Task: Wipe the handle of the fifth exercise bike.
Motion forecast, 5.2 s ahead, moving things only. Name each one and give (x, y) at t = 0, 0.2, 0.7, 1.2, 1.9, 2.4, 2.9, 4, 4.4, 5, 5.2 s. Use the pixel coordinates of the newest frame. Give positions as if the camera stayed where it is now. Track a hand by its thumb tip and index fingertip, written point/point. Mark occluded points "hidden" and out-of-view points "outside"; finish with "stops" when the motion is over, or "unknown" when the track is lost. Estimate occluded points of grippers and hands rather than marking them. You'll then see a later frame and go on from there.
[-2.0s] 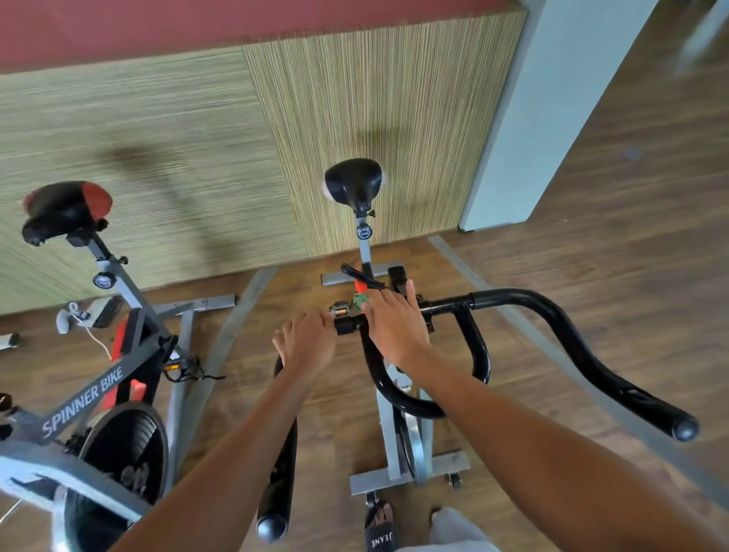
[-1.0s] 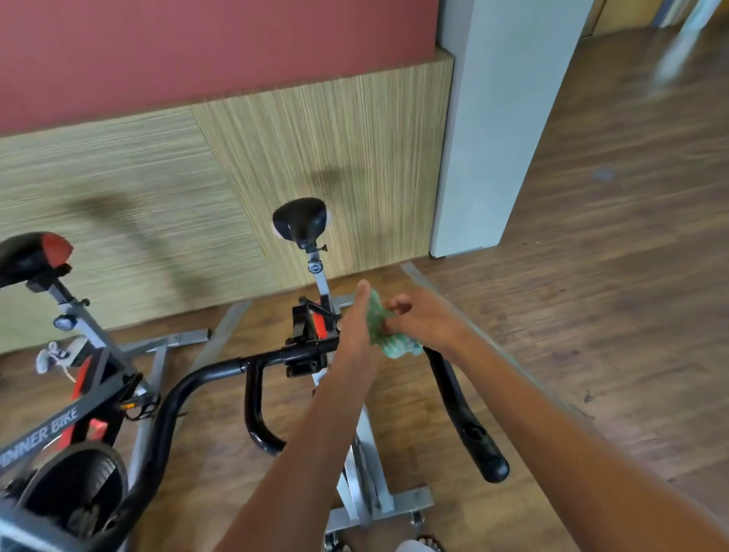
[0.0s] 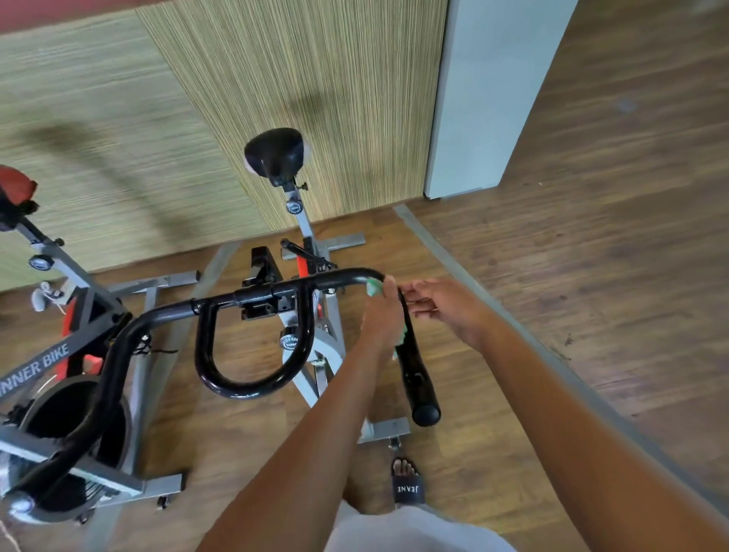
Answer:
green checkered cloth: (377, 290) (406, 398) (400, 402) (423, 295) (398, 366) (388, 319) (288, 281) (437, 418) (520, 409) outside outside
left hand: (381, 272)/(400, 293) (406, 335)/(426, 382) (416, 349)/(425, 385) (421, 270)/(433, 256) (319, 304)/(302, 306) (312, 298)/(312, 319) (312, 301)/(306, 321) (311, 297)/(304, 311) (464, 319)/(469, 325) outside outside
right hand: (417, 286)/(400, 292) (406, 285)/(397, 293) (407, 291)/(397, 297) (449, 248)/(396, 252) (393, 381)/(421, 340) (398, 348)/(409, 296) (290, 280)/(291, 276) (419, 359)/(400, 382) (538, 372)/(500, 356) outside outside

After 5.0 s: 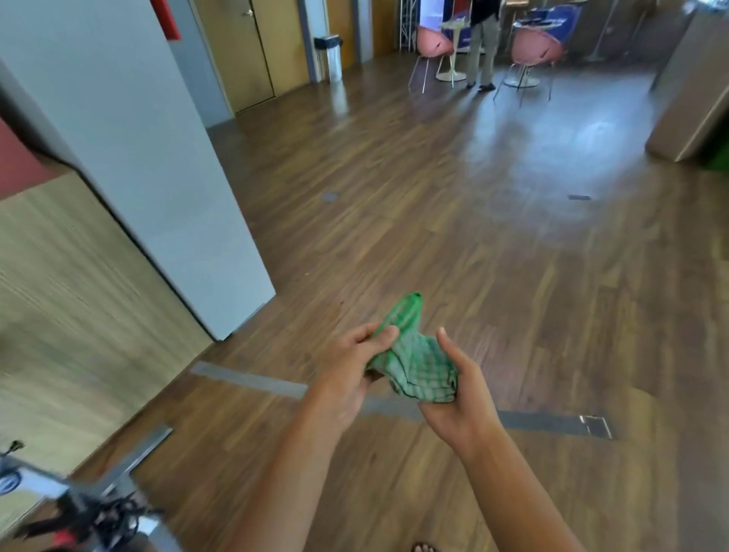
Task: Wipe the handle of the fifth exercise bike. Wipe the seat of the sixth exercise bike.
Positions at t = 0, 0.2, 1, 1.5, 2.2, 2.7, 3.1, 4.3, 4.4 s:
green checkered cloth: (415, 357) (396, 314) (259, 281) (161, 276) outside outside outside outside outside
left hand: (400, 335)/(403, 335) (352, 293)/(392, 295) (253, 282)/(250, 281) (151, 283)/(143, 291) outside outside outside outside outside
right hand: (431, 334)/(401, 337) (417, 309)/(404, 304) (264, 270)/(262, 279) (166, 267)/(165, 266) outside outside outside outside outside

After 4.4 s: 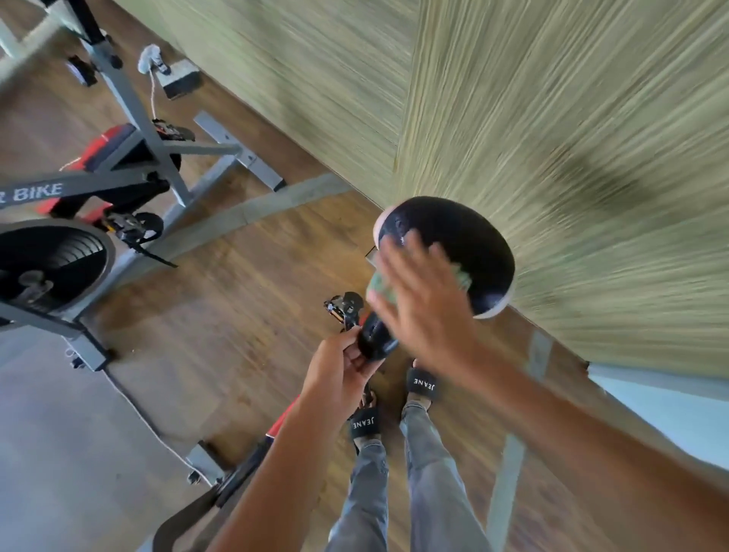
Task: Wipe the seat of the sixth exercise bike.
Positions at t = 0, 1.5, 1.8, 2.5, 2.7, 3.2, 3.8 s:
green checkered cloth: (419, 281) hidden hidden (357, 327) (371, 288) (492, 233) (377, 277)

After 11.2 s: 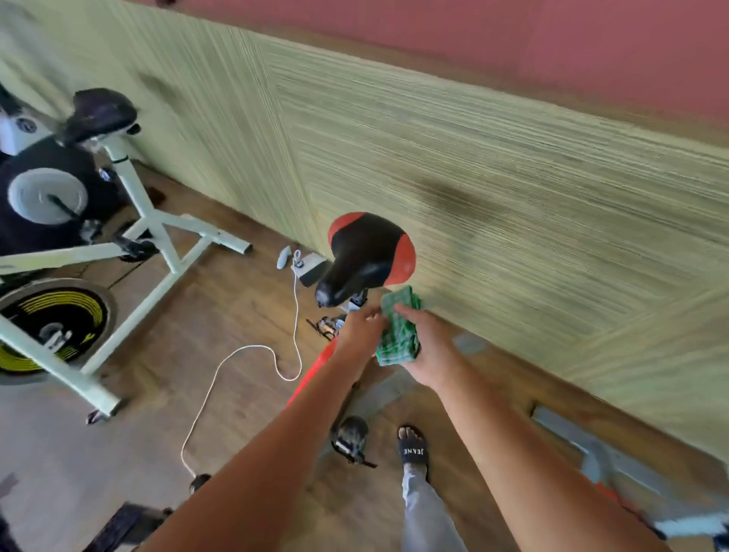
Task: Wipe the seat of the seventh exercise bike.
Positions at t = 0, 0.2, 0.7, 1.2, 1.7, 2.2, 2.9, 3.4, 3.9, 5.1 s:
green checkered cloth: (398, 327) (398, 308) (350, 310) (390, 284) (424, 269) (316, 274) (332, 254) (310, 300) (319, 278) (410, 248)
left hand: (387, 323)/(396, 314) (390, 304)/(401, 298) (318, 270)/(328, 284) (326, 271)/(338, 280) (333, 275)/(347, 280) (323, 278)/(340, 276) (322, 288)/(332, 280) (317, 293)/(335, 285) (312, 294)/(342, 288) (334, 260)/(349, 272)

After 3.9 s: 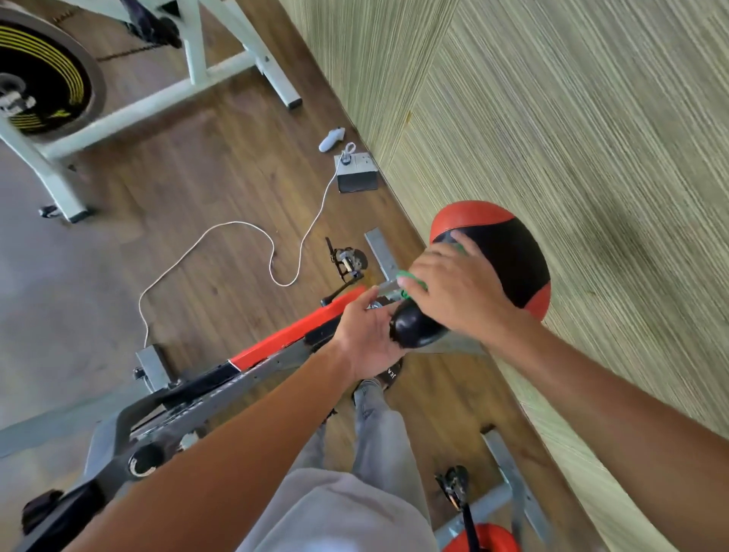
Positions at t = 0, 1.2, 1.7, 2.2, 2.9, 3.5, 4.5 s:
green checkered cloth: (407, 283) (543, 305) (512, 272) (478, 236) (463, 194) (395, 302) (443, 331)
left hand: (382, 291)/(427, 311) (448, 283)/(447, 293) unknown
right hand: (401, 276)/(414, 285) (568, 290)/(528, 291) unknown

